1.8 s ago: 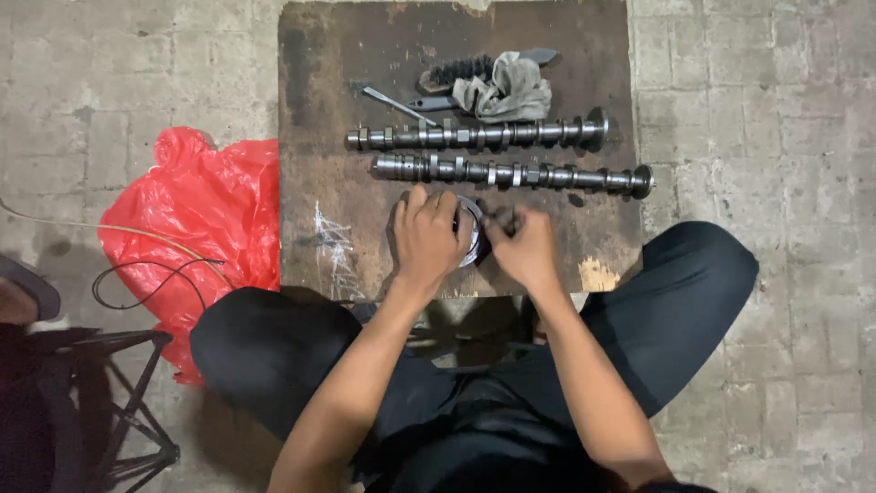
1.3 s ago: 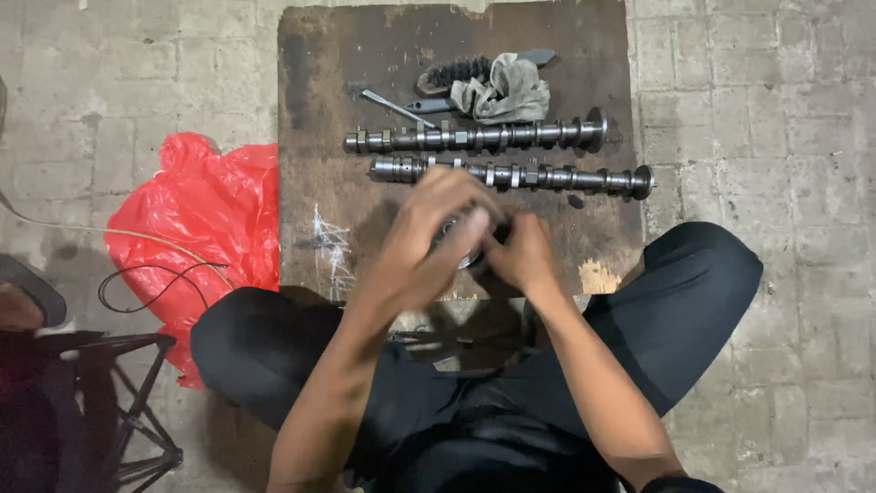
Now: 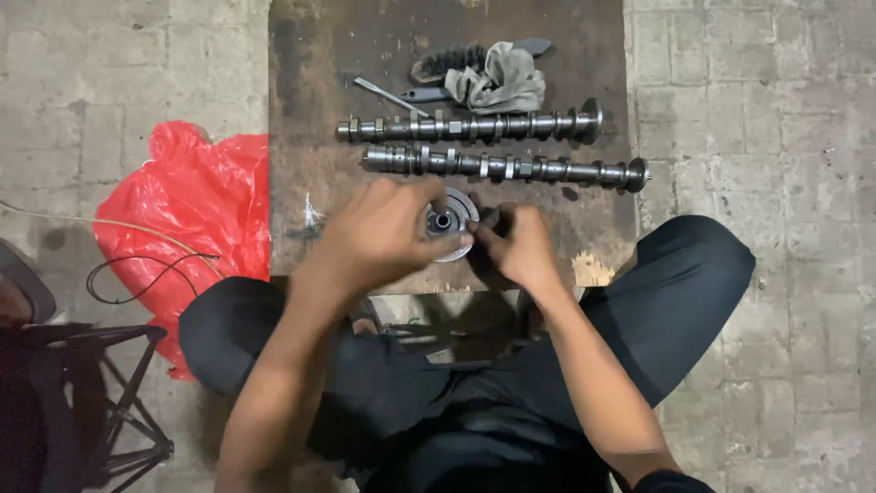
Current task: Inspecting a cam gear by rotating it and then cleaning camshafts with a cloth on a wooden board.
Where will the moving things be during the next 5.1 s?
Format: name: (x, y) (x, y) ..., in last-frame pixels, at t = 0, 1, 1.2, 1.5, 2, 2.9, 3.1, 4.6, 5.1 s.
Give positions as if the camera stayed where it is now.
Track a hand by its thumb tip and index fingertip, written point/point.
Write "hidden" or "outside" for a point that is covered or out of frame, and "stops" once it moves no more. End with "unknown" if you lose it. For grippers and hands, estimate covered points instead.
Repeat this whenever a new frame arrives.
round metal cam gear: (443, 223) (457, 232) (459, 232) (458, 236) (458, 235) (455, 238) (453, 243) stops
left hand: (454, 232)/(430, 213) (466, 242)/(455, 218) (467, 240)/(454, 222) (461, 243)/(458, 222) (458, 244)/(457, 223) (456, 246)/(462, 217) (455, 249)/(464, 219) (452, 247)/(459, 237) (456, 253)/(446, 232)
right hand: (474, 230)/(483, 233) (492, 222)/(499, 236) (487, 209)/(496, 224) (490, 214)/(497, 233) (489, 206)/(496, 226) (483, 216)/(491, 231) (491, 242)/(497, 256) (492, 252)/(491, 259) (479, 220)/(486, 237)

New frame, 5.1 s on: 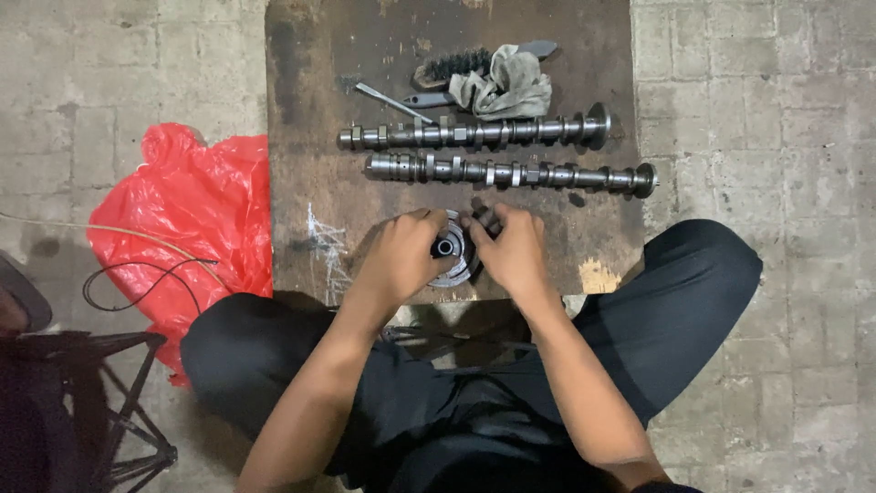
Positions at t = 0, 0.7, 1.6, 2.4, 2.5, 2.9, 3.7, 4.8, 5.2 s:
round metal cam gear: (445, 248) (449, 237) (444, 230) (442, 230) (442, 232) (442, 233) (442, 231) (454, 230) (451, 226)
left hand: (451, 258)/(441, 235) (441, 247)/(448, 215) (450, 242)/(442, 222) (447, 242)/(440, 224) (443, 241)/(440, 225) (447, 243)/(442, 223) (448, 243)/(437, 223) (486, 230)/(482, 218) (477, 228)/(485, 227)
right hand: (474, 223)/(482, 240) (498, 254)/(502, 267) (482, 231)/(488, 243) (484, 233)/(489, 247) (480, 227)/(487, 232) (480, 225)/(486, 235) (476, 238)/(485, 253) (496, 219)/(506, 227) (486, 240)/(496, 207)

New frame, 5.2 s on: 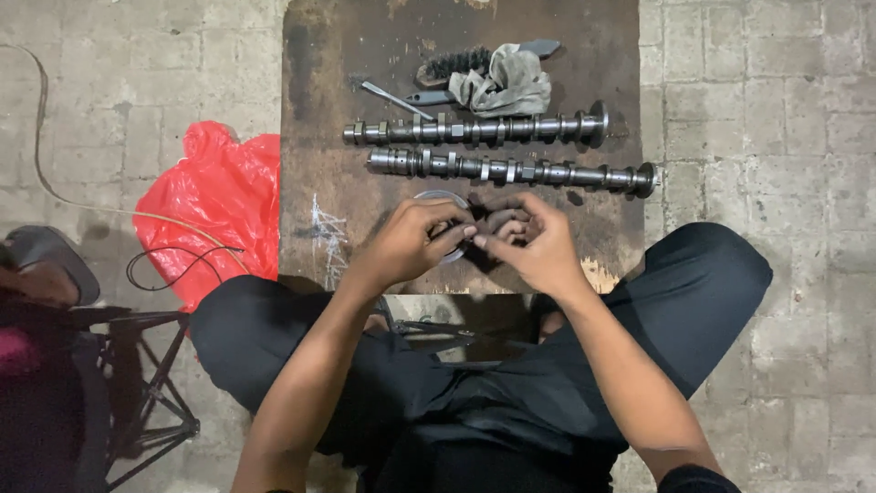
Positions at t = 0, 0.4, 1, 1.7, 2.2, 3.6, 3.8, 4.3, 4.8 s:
left hand: (466, 228)/(474, 227) (437, 241)/(433, 223) (441, 240)/(438, 217) (439, 241)/(441, 217) (435, 241)/(440, 210) (434, 245)/(441, 202) stops
right hand: (479, 242)/(490, 211) (473, 234)/(467, 229) (480, 236)/(478, 236) (469, 261)/(459, 257) (476, 246)/(466, 242) (462, 262)/(474, 262) (465, 246)/(479, 247) (458, 260)/(471, 259) (453, 267)/(463, 266)

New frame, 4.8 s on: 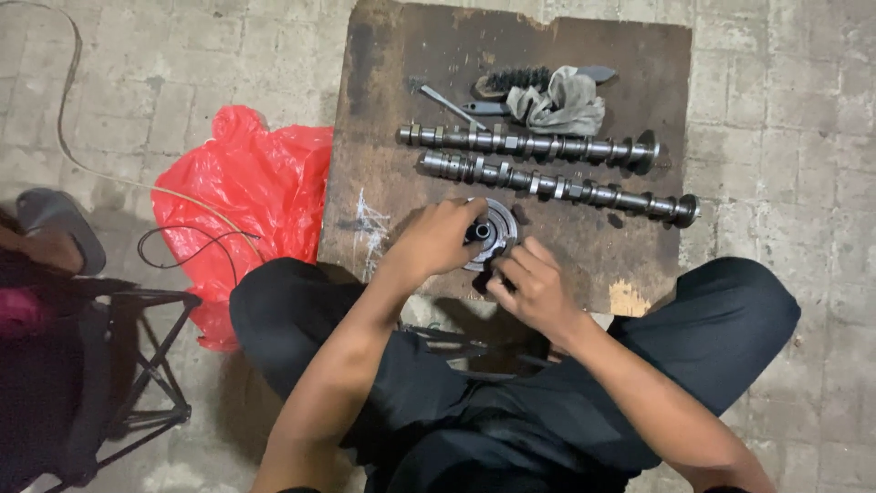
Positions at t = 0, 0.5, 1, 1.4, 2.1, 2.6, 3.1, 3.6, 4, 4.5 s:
right hand: (487, 270)/(496, 270) (493, 261)/(502, 259) (498, 252)/(506, 249) (485, 270)/(488, 270) (506, 267)/(503, 258) (503, 257)/(510, 253) (494, 279)/(501, 270) (497, 267)/(498, 265) (510, 258)/(518, 250) (504, 266)/(507, 258)

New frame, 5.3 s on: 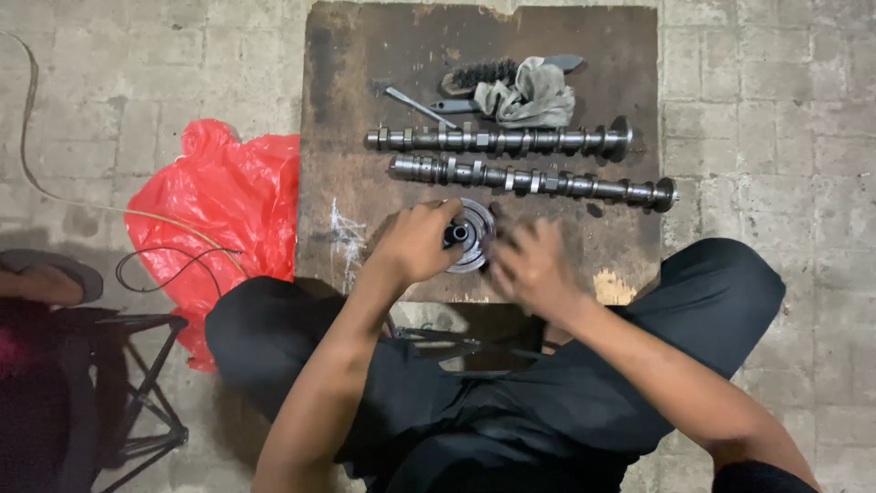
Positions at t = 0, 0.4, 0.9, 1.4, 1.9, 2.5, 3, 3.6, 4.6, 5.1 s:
right hand: (485, 252)/(489, 243) (482, 261)/(485, 252) (490, 262)/(491, 251) (492, 253)/(495, 246) (491, 256)/(498, 247) (482, 273)/(488, 263) (490, 255)/(496, 247) (478, 274)/(490, 272) (485, 258)/(486, 249) (494, 243)/(492, 235)

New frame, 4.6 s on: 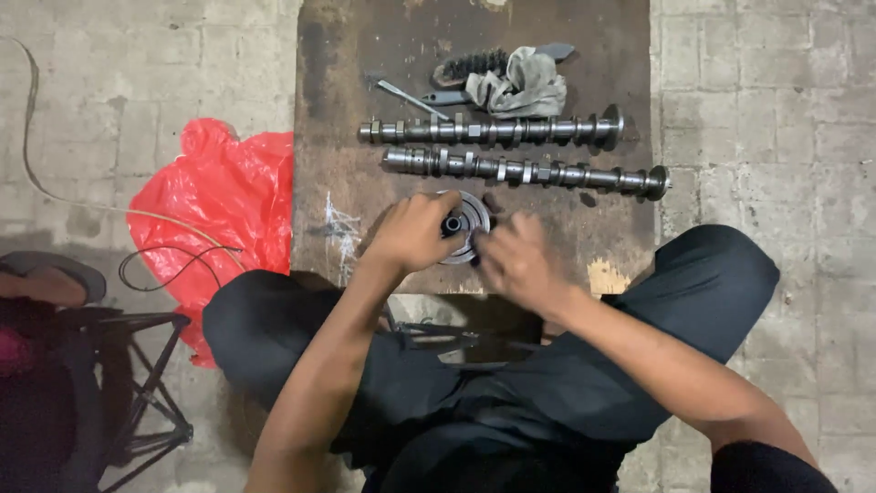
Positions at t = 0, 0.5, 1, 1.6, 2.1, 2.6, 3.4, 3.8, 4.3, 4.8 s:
right hand: (480, 253)/(480, 244) (487, 238)/(486, 230) (487, 235)/(486, 226) (483, 230)/(482, 219) (467, 254)/(472, 246) (479, 233)/(489, 227) (467, 245)/(473, 241) (468, 253)/(473, 247) (479, 231)/(486, 227) (481, 239)/(486, 237)

